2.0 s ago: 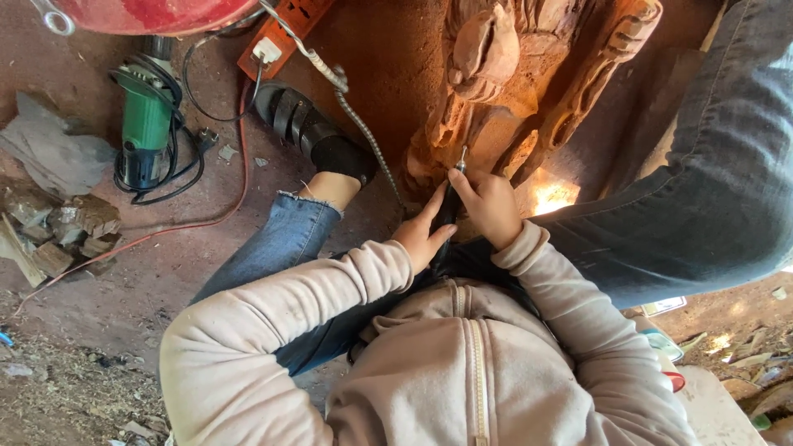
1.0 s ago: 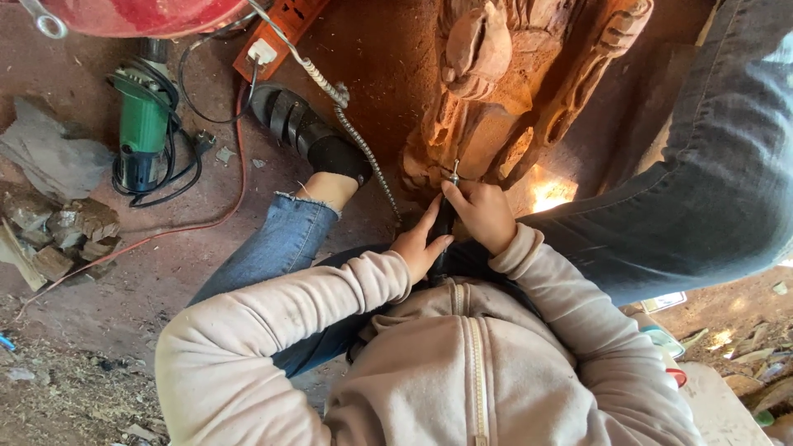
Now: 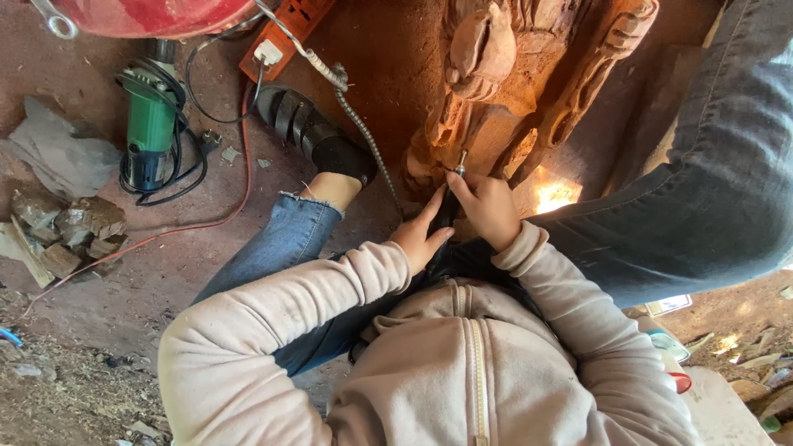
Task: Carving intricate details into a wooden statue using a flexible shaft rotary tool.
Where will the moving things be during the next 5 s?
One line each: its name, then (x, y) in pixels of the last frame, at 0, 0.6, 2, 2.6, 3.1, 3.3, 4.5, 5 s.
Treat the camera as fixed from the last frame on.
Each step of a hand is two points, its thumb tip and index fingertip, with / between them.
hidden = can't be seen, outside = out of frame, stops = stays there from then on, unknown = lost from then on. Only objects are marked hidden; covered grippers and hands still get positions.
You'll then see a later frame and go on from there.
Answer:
black rotary carving handpiece: (447, 211) (442, 222) (454, 180) (453, 180) (454, 184) stops
left hand: (447, 226)/(439, 190) (445, 241)/(438, 203) (461, 200)/(449, 157) (458, 198)/(445, 158) (463, 196)/(443, 155) (466, 195)/(446, 152) stops
right hand: (447, 171)/(473, 208) (434, 184)/(465, 218) (458, 134)/(474, 171) (455, 133)/(475, 169) (447, 135)/(469, 164) stops

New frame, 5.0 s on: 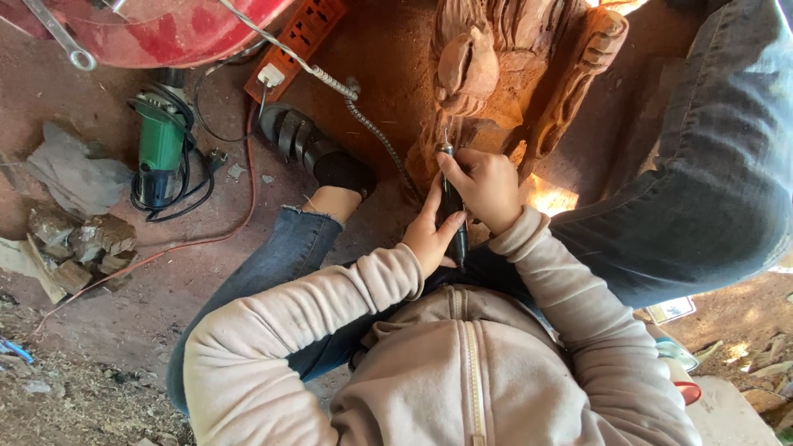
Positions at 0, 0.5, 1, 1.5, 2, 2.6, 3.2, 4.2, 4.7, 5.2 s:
black rotary carving handpiece: (452, 203) (455, 203) (455, 203) (457, 204) (457, 202) (457, 208) (451, 214) (423, 202) (407, 198) (394, 181)
left hand: (465, 211)/(439, 174) (469, 210)/(441, 171) (472, 208)/(442, 171) (473, 210)/(444, 174) (470, 210)/(444, 172) (469, 213)/(444, 179) (465, 217)/(436, 185) (429, 223)/(413, 185) (406, 220)/(404, 174) (384, 202)/(394, 158)
right hand: (443, 156)/(461, 180) (444, 151)/(465, 181) (444, 152)/(463, 179) (443, 155)/(465, 183) (446, 154)/(467, 183) (445, 158)/(467, 185) (438, 165)/(458, 187) (425, 166)/(441, 193) (419, 163)/(413, 177) (421, 150)/(412, 166)

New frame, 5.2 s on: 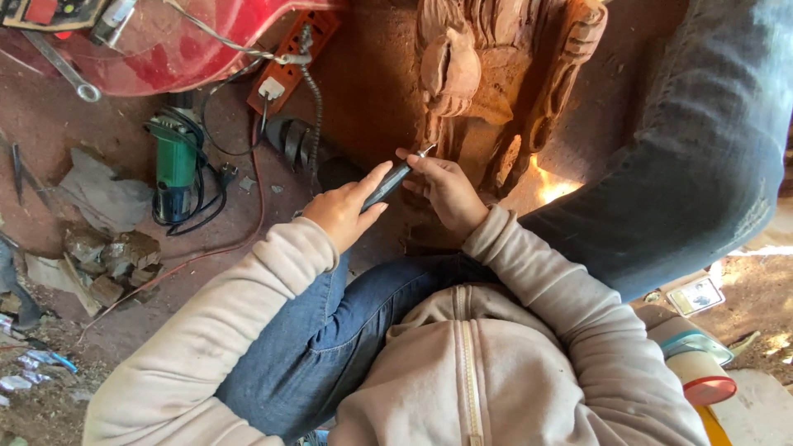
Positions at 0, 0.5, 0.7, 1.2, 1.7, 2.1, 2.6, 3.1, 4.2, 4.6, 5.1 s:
black rotary carving handpiece: (385, 187) (385, 190) (387, 188) (395, 189) (397, 187) (397, 188) (391, 190) (390, 186) (420, 213) (443, 217) (446, 218)
left hand: (379, 207)/(386, 165) (380, 210)/(388, 166) (385, 209)/(391, 163) (394, 210)/(397, 164) (397, 209)/(397, 162) (396, 211)/(398, 165) (391, 210)/(394, 167) (383, 208)/(391, 164) (423, 241)/(411, 216) (454, 230)/(440, 203) (451, 231)/(440, 208)
right hand: (406, 155)/(401, 171) (405, 156)/(402, 174) (408, 151)/(405, 169) (413, 150)/(404, 165) (412, 151)/(404, 165) (413, 152)/(405, 165) (409, 157)/(403, 172) (409, 153)/(403, 169) (413, 187)/(426, 183) (429, 177)/(451, 192) (429, 178)/(450, 193)

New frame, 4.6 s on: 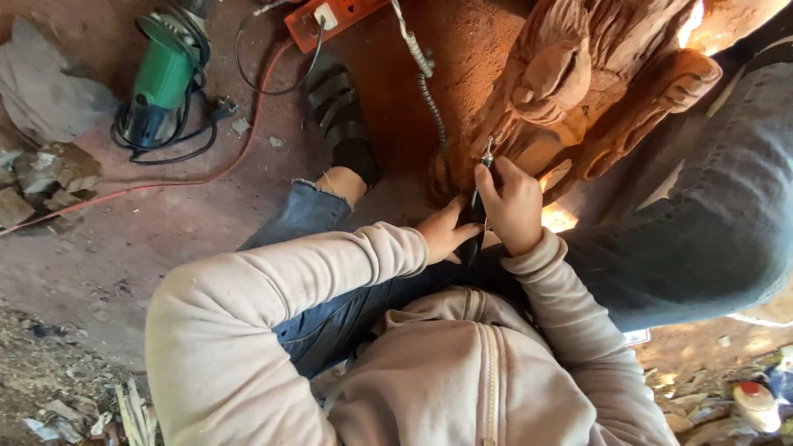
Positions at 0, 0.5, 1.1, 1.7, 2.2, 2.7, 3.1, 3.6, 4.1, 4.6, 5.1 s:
black rotary carving handpiece: (475, 211) (480, 213) (484, 212) (487, 210) (487, 208) (486, 208) (484, 208) (480, 211) (424, 158) (431, 141) (435, 141)
left hand: (482, 226)/(465, 195) (485, 227)/(467, 200) (490, 225)/(472, 200) (494, 224)/(474, 198) (494, 222)/(478, 195) (493, 220)/(476, 196) (492, 220)/(477, 199) (485, 222)/(474, 201) (411, 172)/(404, 152) (425, 155)/(424, 126) (426, 159)/(424, 127)
right hand: (480, 166)/(494, 188) (482, 167)/(495, 189) (485, 165)/(499, 187) (487, 163)/(500, 186) (490, 159)/(500, 183) (488, 158)/(500, 183) (486, 159)/(499, 183) (482, 161)/(496, 184) (461, 133)/(451, 145) (477, 121)/(447, 117) (481, 119)/(454, 116)

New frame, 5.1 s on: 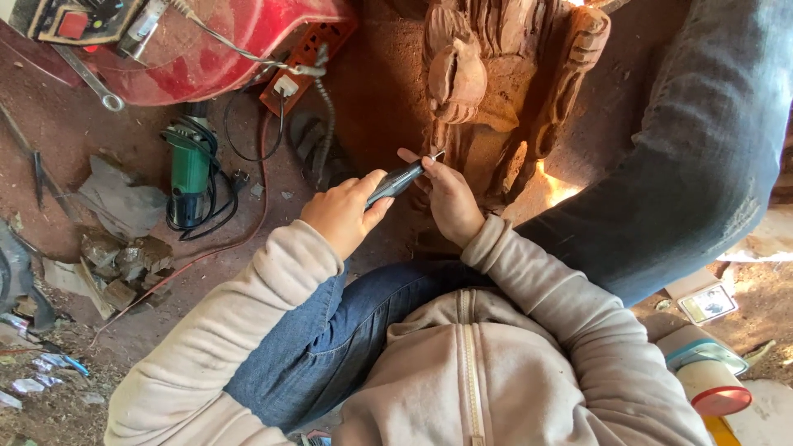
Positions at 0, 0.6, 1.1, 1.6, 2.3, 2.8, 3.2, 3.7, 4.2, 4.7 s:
black rotary carving handpiece: (392, 185) (391, 183) (396, 186) (430, 211) (440, 205) (441, 210) (446, 213) stops
left hand: (386, 203)/(384, 174) (385, 203)/(380, 174) (393, 204)/(385, 175) (430, 238)/(417, 214) (447, 224)/(429, 200) (449, 226)/(434, 205) (455, 230)/(437, 207) (454, 228)/(444, 209) stops
right hand: (423, 155)/(402, 158) (418, 153)/(400, 163) (429, 154)/(406, 158) (433, 169)/(432, 191) (429, 157)/(433, 181) stops

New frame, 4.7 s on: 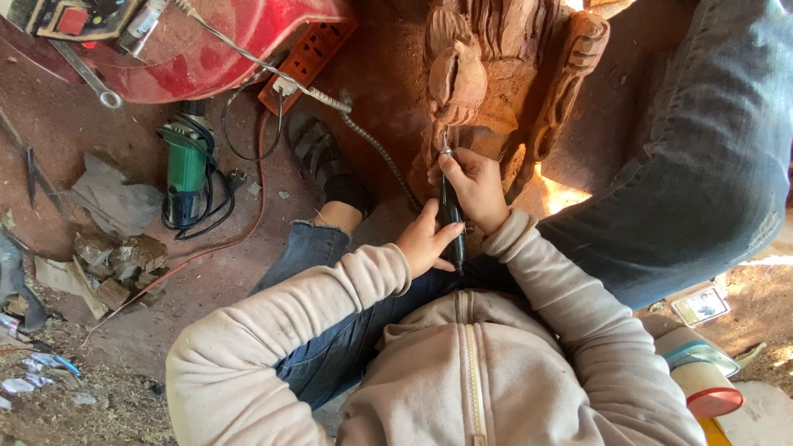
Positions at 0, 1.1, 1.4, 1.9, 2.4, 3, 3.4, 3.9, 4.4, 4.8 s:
black rotary carving handpiece: (451, 208) (450, 207) (451, 206) (450, 213) (452, 213) (445, 223) (437, 213) (447, 200) (451, 216) (448, 234)
left hand: (459, 224)/(446, 204) (460, 222)/(442, 200) (461, 221)/(441, 198) (461, 227)/(448, 207) (461, 227)/(444, 206) (456, 238)/(438, 216) (450, 230)/(424, 209) (455, 221)/(437, 198) (465, 234)/(444, 213) (464, 252)/(443, 231)
right hand: (432, 157)/(439, 180) (435, 156)/(437, 178) (435, 155)/(437, 177) (433, 162)/(440, 188) (435, 161)/(443, 186) (430, 173)/(436, 195) (428, 168)/(431, 187) (455, 160)/(464, 189) (452, 174)/(468, 203) (448, 192)/(468, 219)

